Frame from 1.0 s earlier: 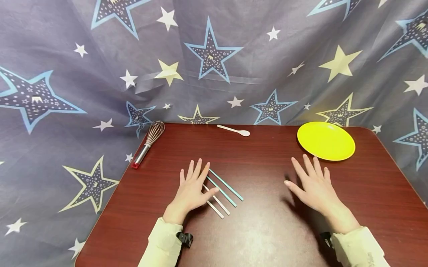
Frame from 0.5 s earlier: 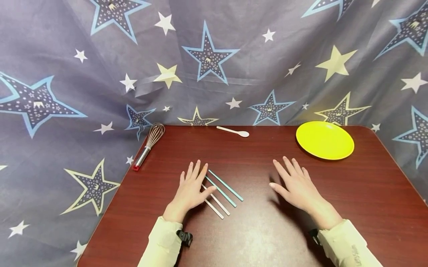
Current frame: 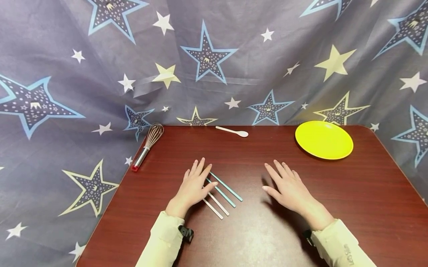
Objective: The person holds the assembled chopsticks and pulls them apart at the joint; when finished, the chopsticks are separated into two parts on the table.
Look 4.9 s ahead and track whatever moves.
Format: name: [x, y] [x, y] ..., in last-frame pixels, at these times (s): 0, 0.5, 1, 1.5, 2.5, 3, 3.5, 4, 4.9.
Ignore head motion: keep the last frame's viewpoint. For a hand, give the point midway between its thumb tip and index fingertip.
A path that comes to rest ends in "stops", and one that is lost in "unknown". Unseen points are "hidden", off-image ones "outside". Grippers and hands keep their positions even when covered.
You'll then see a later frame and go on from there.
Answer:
blue chopstick tip half: [216, 177] [216, 177] [216, 177] [216, 177] [219, 179] [220, 179] [223, 179] [232, 180] [243, 184]
blue chopstick handle half: [233, 193] [233, 193] [233, 193] [233, 193] [233, 192] [234, 190] [240, 187] [254, 184] [263, 185]
left hand: [210, 173] [212, 173] [212, 176] [215, 179] [214, 181] [216, 179] [220, 179] [228, 180] [240, 183]
right hand: [260, 175] [256, 176] [249, 181] [241, 188] [234, 195] [237, 194] [243, 190] [256, 185] [261, 185]

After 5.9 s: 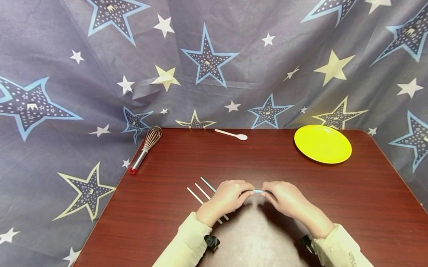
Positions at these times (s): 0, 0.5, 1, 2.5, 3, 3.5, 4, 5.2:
blue chopstick tip half: [249, 191] [249, 194] [248, 194] [248, 194] [247, 192] [246, 186] [247, 183] [249, 175]
blue chopstick handle half: [267, 192] [266, 195] [266, 195] [267, 194] [267, 193] [270, 191] [274, 195] [276, 204]
left hand: [251, 191] [251, 195] [250, 195] [250, 196] [250, 193] [245, 186] [243, 184] [241, 176]
right hand: [260, 195] [259, 198] [257, 197] [255, 198] [255, 195] [260, 193] [266, 196] [272, 204]

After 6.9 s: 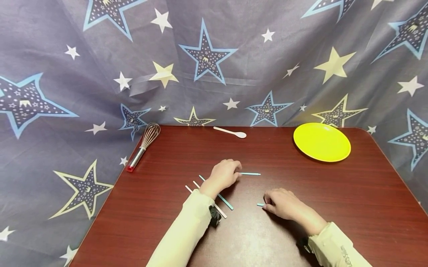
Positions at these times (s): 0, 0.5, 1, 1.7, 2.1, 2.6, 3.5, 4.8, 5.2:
blue chopstick tip half: [206, 182] [206, 182] [206, 182] [206, 182] [206, 182] [211, 186] [211, 191] [221, 184] [227, 186]
blue chopstick handle half: [225, 201] [225, 201] [225, 201] [225, 201] [225, 201] [225, 201] [226, 203] [243, 190] [250, 188]
left hand: [236, 172] [229, 173] [221, 176] [216, 181] [214, 183] [210, 184] [211, 185] [219, 183] [223, 185]
right hand: [261, 205] [256, 202] [247, 198] [234, 202] [228, 206] [227, 208] [228, 206] [247, 193] [253, 190]

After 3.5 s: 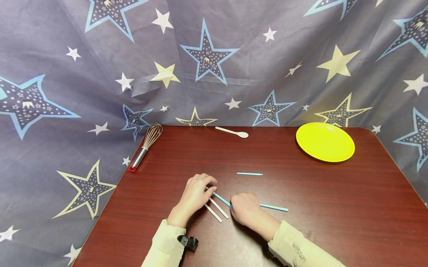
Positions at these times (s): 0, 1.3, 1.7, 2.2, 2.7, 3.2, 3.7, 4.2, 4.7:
blue chopstick tip half: [212, 192] [222, 185] [228, 187] [235, 188] [239, 191] [241, 195] stops
blue chopstick handle half: [227, 203] [245, 190] [251, 188] [258, 188] [259, 192] [259, 196] [259, 197] stops
left hand: [212, 185] [221, 183] [225, 185] [230, 186] [237, 190] [243, 195] [245, 196] [243, 200] [243, 201]
right hand: [230, 206] [249, 193] [255, 190] [261, 189] [253, 191] [250, 197] [249, 197] [250, 201] [250, 201]

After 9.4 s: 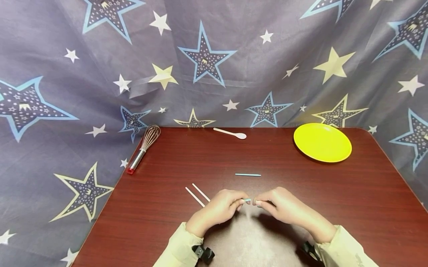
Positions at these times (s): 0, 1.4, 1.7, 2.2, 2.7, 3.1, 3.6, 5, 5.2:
blue chopstick tip half: [241, 201] [233, 188] [231, 184] [231, 184] [233, 185] [233, 185] [231, 186] [236, 178] [238, 178]
blue chopstick handle half: [264, 202] [272, 198] [273, 194] [273, 194] [273, 197] [274, 195] [273, 195] [272, 198] [272, 199]
left hand: [243, 202] [229, 188] [226, 185] [224, 184] [224, 185] [223, 185] [222, 185] [225, 178] [227, 177]
right hand: [250, 206] [265, 198] [267, 194] [270, 191] [271, 198] stops

